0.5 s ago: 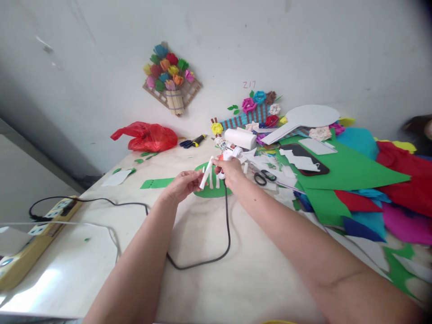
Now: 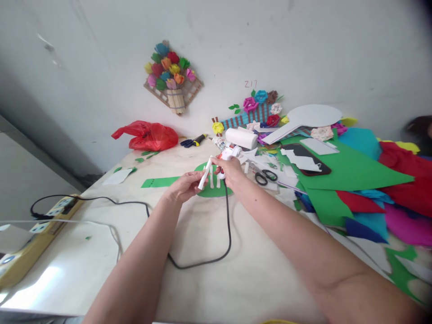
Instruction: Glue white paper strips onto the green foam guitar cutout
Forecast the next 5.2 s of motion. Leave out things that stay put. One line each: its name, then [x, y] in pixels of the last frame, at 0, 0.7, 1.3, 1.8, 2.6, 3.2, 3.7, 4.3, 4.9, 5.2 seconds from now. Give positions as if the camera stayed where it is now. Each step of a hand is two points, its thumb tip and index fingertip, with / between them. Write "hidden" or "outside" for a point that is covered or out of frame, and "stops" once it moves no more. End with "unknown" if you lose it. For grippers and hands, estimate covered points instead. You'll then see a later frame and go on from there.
white paper strip: [206, 173] [187, 169] [167, 163] [151, 155] [190, 149] [213, 160] [208, 165] [213, 166] [216, 169] [216, 169]
white hot glue gun: [227, 152] [216, 152] [207, 160] [176, 178] [180, 189] stops
black-handled scissors: [261, 174] [261, 174] [261, 174] [261, 174] [261, 174] [259, 170] [253, 170] [242, 170] stops
left hand: [205, 173]/[207, 176] [187, 171]/[190, 171] [168, 164]/[169, 164] [151, 157]/[151, 158] [190, 152]/[191, 152] [214, 162]/[215, 162] [209, 167]/[209, 168] [210, 173]/[208, 173] [212, 175]/[210, 174] [213, 175]/[211, 175]
right hand: [211, 158]/[217, 158] [211, 161]/[216, 166] [211, 170]/[211, 165] [197, 184]/[191, 173] [214, 174]/[212, 171] [259, 176]/[258, 170] unknown

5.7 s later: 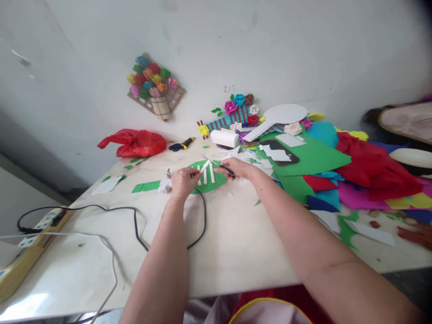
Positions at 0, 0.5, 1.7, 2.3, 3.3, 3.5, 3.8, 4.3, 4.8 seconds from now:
white paper strip: [203, 168] [213, 164] [213, 164] [202, 158] [182, 160] [185, 161] [187, 161] [187, 161] [190, 159]
black-handled scissors: [220, 167] [229, 161] [230, 160] [235, 158] [205, 167] [207, 168] [207, 166] stops
left hand: [200, 174]/[199, 173] [211, 169]/[209, 170] [210, 170]/[208, 171] [205, 163]/[205, 163] [188, 159]/[183, 158] [192, 159]/[187, 159] [194, 159]/[189, 159] [195, 158]/[190, 159] [196, 157]/[192, 157]
right hand: [215, 172]/[224, 173] [221, 168]/[233, 168] [224, 166]/[234, 167] [224, 158]/[236, 162] [198, 169]/[205, 173] [198, 169]/[204, 174] [200, 167]/[205, 174] [200, 167]/[205, 173] [200, 167]/[205, 169]

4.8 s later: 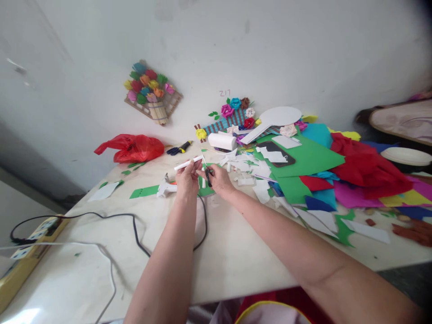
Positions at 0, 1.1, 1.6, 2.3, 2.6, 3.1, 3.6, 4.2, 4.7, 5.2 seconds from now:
white paper strip: [188, 163] [197, 164] [196, 165] [187, 161] [152, 159] [135, 161] [161, 161] [176, 171] [178, 173] [179, 173]
white hot glue gun: [165, 188] [165, 188] [165, 188] [165, 188] [165, 188] [153, 182] [186, 145] [191, 158] stops
black-handled scissors: [206, 168] [233, 168] stops
left hand: [194, 161]/[190, 161] [204, 165]/[201, 162] [201, 165]/[199, 162] [189, 163]/[189, 164] [157, 158]/[158, 161] [138, 160]/[140, 162] [161, 161]/[162, 161] [176, 172]/[179, 171] [179, 176]/[182, 173] [180, 176]/[182, 175]
right hand: [199, 171]/[203, 173] [234, 171]/[239, 168] [208, 168]/[214, 170] [194, 175]/[196, 178] [181, 183]/[181, 178] [172, 186]/[171, 178] [193, 157]/[196, 158] [200, 169]/[207, 174] stops

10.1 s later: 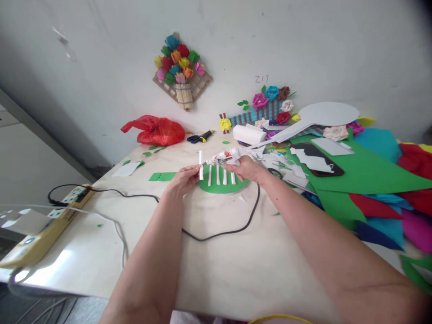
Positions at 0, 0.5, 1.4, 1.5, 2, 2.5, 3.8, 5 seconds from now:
right hand: [223, 167]/[236, 175] [222, 172]/[237, 179] [221, 170]/[229, 174] [221, 170]/[227, 174] [220, 173]/[228, 176] [221, 170]/[227, 173] [220, 175]/[225, 176] [222, 172]/[229, 176]

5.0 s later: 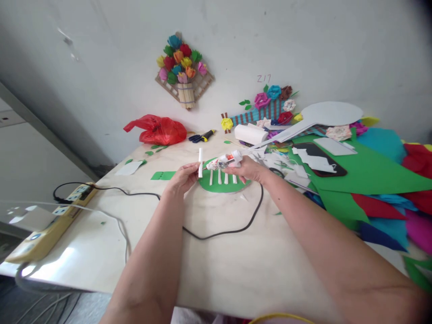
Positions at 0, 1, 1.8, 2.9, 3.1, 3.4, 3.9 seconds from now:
white paper strip: [200, 163] [201, 168] [204, 170] stops
white hot glue gun: [227, 159] hidden [239, 147] [238, 148] [239, 148] [241, 147] [245, 146]
left hand: [201, 166]/[203, 165] [199, 172]/[201, 171] [202, 174]/[203, 172] [205, 173]/[201, 174] [203, 174]/[200, 174] [202, 175]/[200, 175] [198, 166]/[197, 165]

